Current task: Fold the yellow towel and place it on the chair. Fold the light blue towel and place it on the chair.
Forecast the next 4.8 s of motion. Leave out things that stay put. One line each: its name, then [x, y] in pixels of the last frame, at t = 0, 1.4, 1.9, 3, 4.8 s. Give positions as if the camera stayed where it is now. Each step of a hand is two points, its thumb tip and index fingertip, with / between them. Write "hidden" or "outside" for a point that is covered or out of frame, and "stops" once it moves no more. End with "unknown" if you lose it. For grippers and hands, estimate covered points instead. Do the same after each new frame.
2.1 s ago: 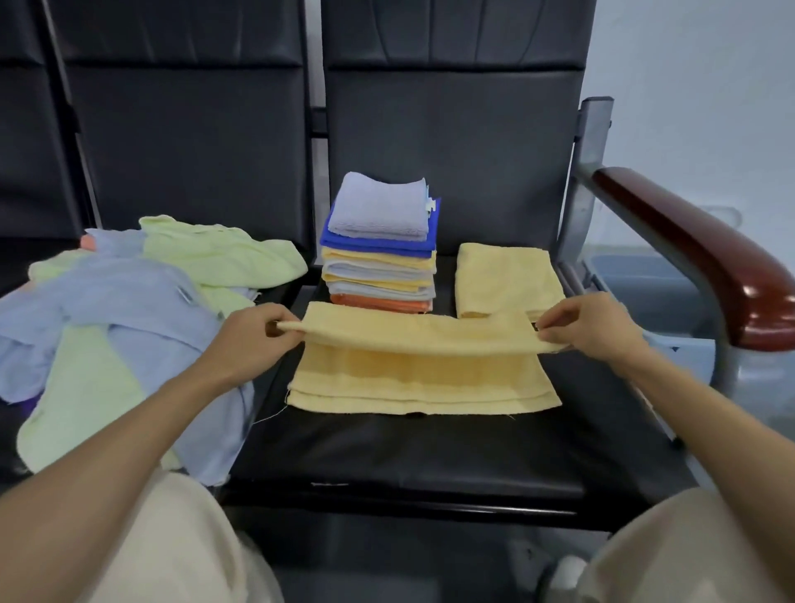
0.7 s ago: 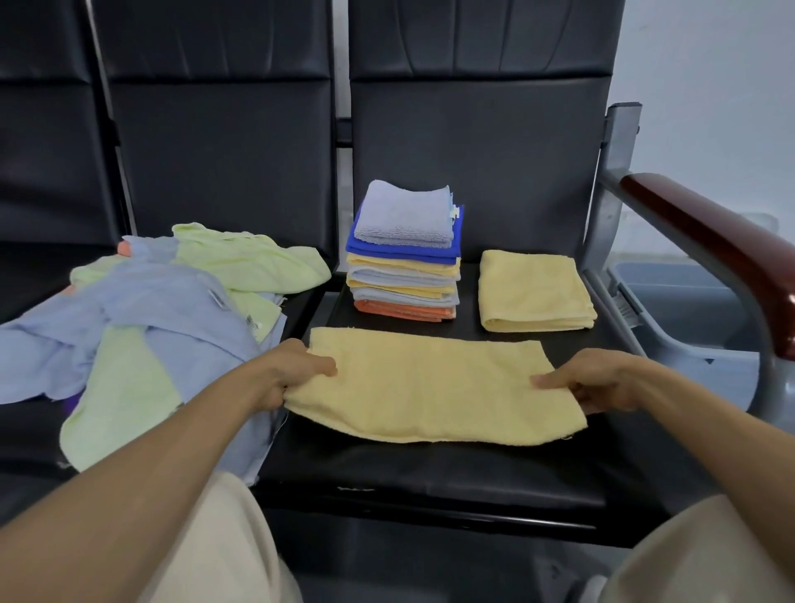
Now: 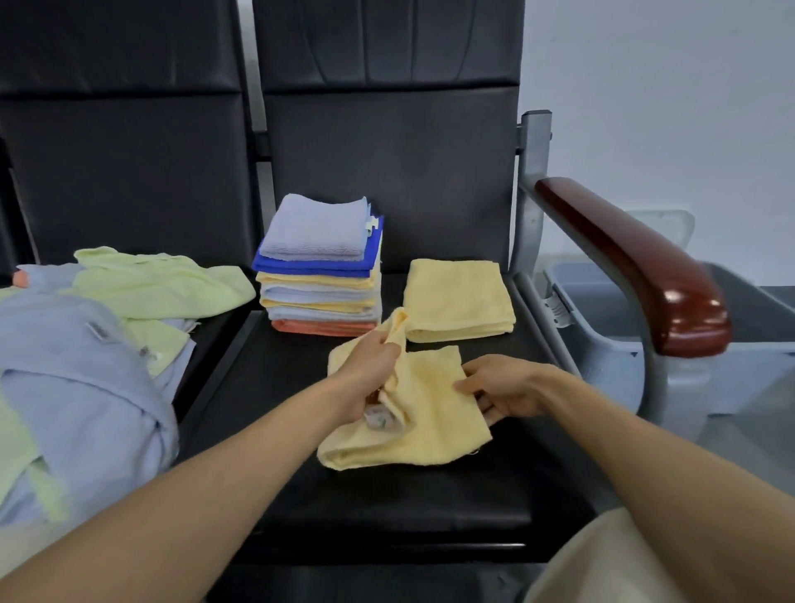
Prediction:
yellow towel: [412, 408] [395, 350] [447, 303] [462, 279] [462, 279]
light blue towel: [75, 379] [75, 379] [75, 379] [75, 379] [109, 392]
left hand: [393, 348]/[402, 336] [355, 356]/[380, 367] [409, 288]/[403, 271] [328, 314]/[342, 306] outside
right hand: [455, 388]/[441, 392] [414, 283]/[398, 291] [487, 278]/[481, 267] [410, 288]/[400, 279] [122, 369]/[139, 376]

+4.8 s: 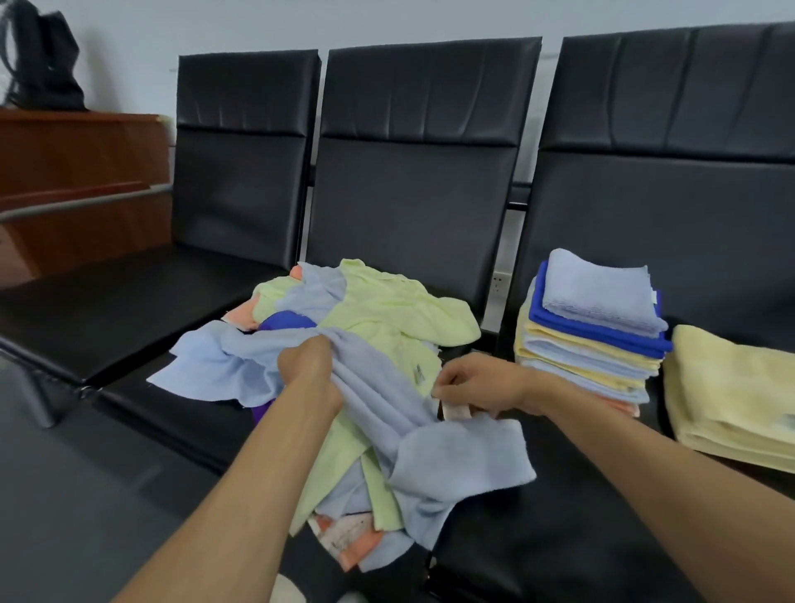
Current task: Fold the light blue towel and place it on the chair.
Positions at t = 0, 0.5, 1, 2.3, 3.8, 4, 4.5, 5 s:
light blue towel: [373, 395] [367, 382] [512, 352] [622, 444] [772, 386] [770, 413] outside outside
left hand: [333, 342]/[321, 327] [326, 318]/[336, 324] [504, 304]/[521, 295] [539, 345]/[523, 347] [618, 13]/[631, 44] [625, 36]/[625, 84] [652, 132]/[630, 131] [669, 122]/[655, 118]
right hand: [432, 392]/[434, 400] [365, 327]/[370, 353] [572, 296]/[557, 300] outside outside outside outside outside

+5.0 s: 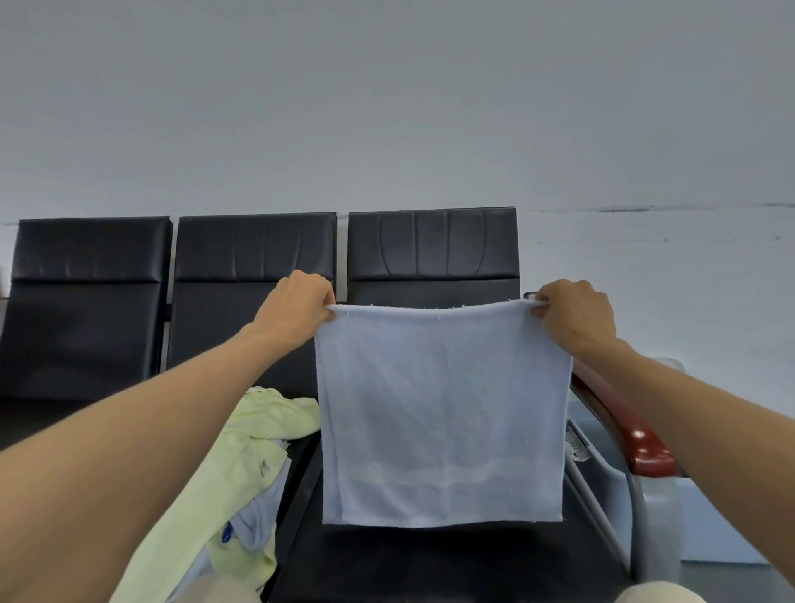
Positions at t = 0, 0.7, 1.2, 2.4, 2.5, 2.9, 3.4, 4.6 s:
light blue towel: [443, 415] [432, 409] [426, 448] [423, 497] [422, 497] [425, 498] [417, 470] [421, 515]
left hand: [332, 306]/[330, 302] [291, 289]/[315, 286] [315, 340]/[324, 334] [342, 522]/[342, 525] [348, 520]/[342, 525] [349, 515]/[319, 510] [348, 412]/[349, 414] [351, 473]/[352, 482]
right hand: [548, 301]/[543, 307] [563, 293]/[548, 289] [527, 331]/[518, 332] [517, 509]/[517, 503] [511, 506]/[513, 501] [508, 524]/[531, 512] [492, 419]/[493, 430] [496, 494]/[506, 505]

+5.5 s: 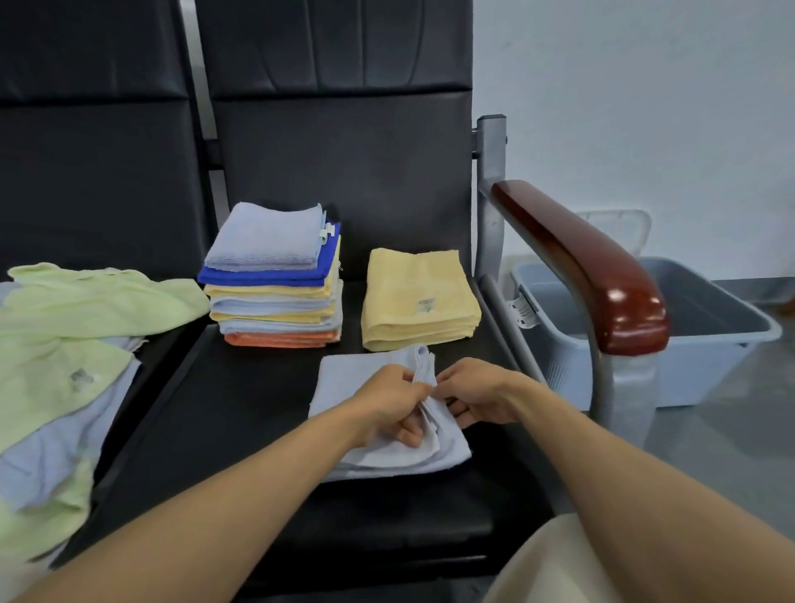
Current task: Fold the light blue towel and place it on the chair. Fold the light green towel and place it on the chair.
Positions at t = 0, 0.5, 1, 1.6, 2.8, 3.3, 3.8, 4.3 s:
light blue towel: [379, 416] [382, 414] [354, 369] [400, 333] [426, 273] stops
light green towel: [62, 336] [62, 336] [62, 336] [62, 336] [62, 336] [62, 336] [2, 375] [56, 436]
left hand: [427, 386]/[431, 394] [316, 402]/[334, 401] [308, 369]/[317, 385] [345, 323]/[351, 292] [302, 324]/[318, 312] outside outside [5, 375]/[20, 383]
right hand: [432, 398]/[424, 408] [401, 365]/[420, 386] [349, 301]/[339, 313] [433, 314]/[422, 302] [410, 298]/[395, 281] [113, 362]/[105, 361] [76, 366]/[77, 376] [63, 398]/[92, 413]

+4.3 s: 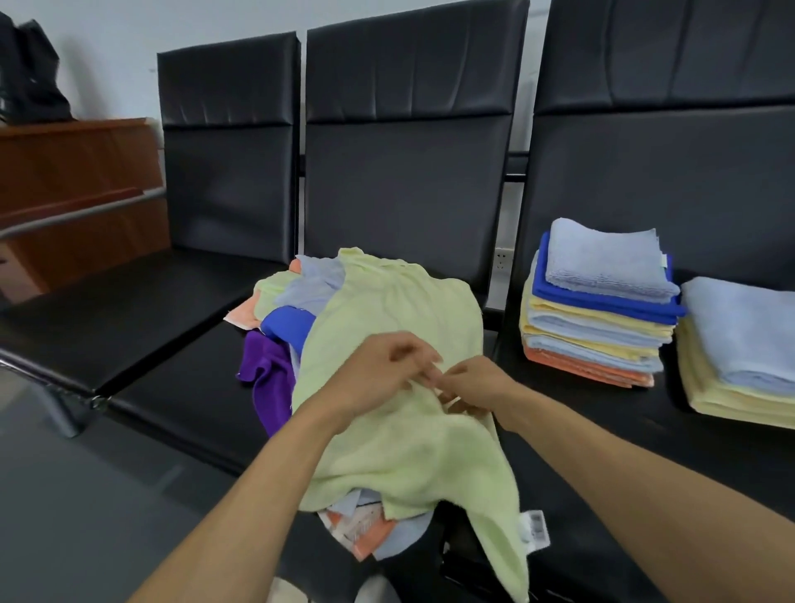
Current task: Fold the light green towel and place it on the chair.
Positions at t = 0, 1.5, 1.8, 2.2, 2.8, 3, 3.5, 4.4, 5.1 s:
light green towel: [397, 404] [407, 390] [441, 386] [585, 331] [671, 505] [665, 503] [680, 488] [791, 322] outside
left hand: [432, 354]/[441, 364] [355, 327]/[345, 340] [375, 293]/[388, 301] [546, 190]/[538, 180] [608, 427]/[591, 435] [608, 428]/[591, 422] [581, 387]/[569, 419] outside outside
right hand: [426, 377]/[438, 396] [480, 362]/[465, 361] [543, 291]/[533, 297] outside/[772, 199] outside outside outside outside outside

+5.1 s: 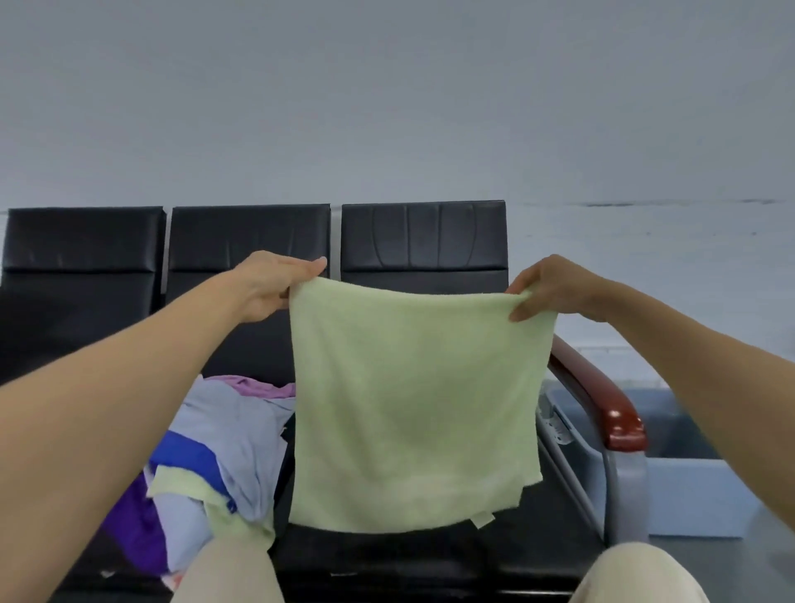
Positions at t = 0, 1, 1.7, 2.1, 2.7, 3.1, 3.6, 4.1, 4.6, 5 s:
light green towel: [416, 404] [424, 403] [420, 399] [421, 434] [414, 476] [415, 478] [414, 480] [417, 486] [441, 487] [474, 489]
left hand: [329, 269]/[324, 273] [302, 285]/[318, 282] [289, 277]/[300, 277] [335, 341]/[339, 344] [338, 457]/[341, 456] [330, 459]/[333, 464] [336, 475]/[339, 483] [344, 478]/[333, 477] [385, 427]/[386, 434] [471, 442]/[474, 447]
right hand: [509, 320]/[507, 306] [532, 289]/[524, 295] [521, 263]/[520, 268] [509, 340]/[503, 347] [482, 450]/[484, 452] [493, 450]/[492, 458] [492, 494]/[501, 500] [486, 493]/[505, 474] [498, 473]/[496, 482] [501, 474]/[496, 479]

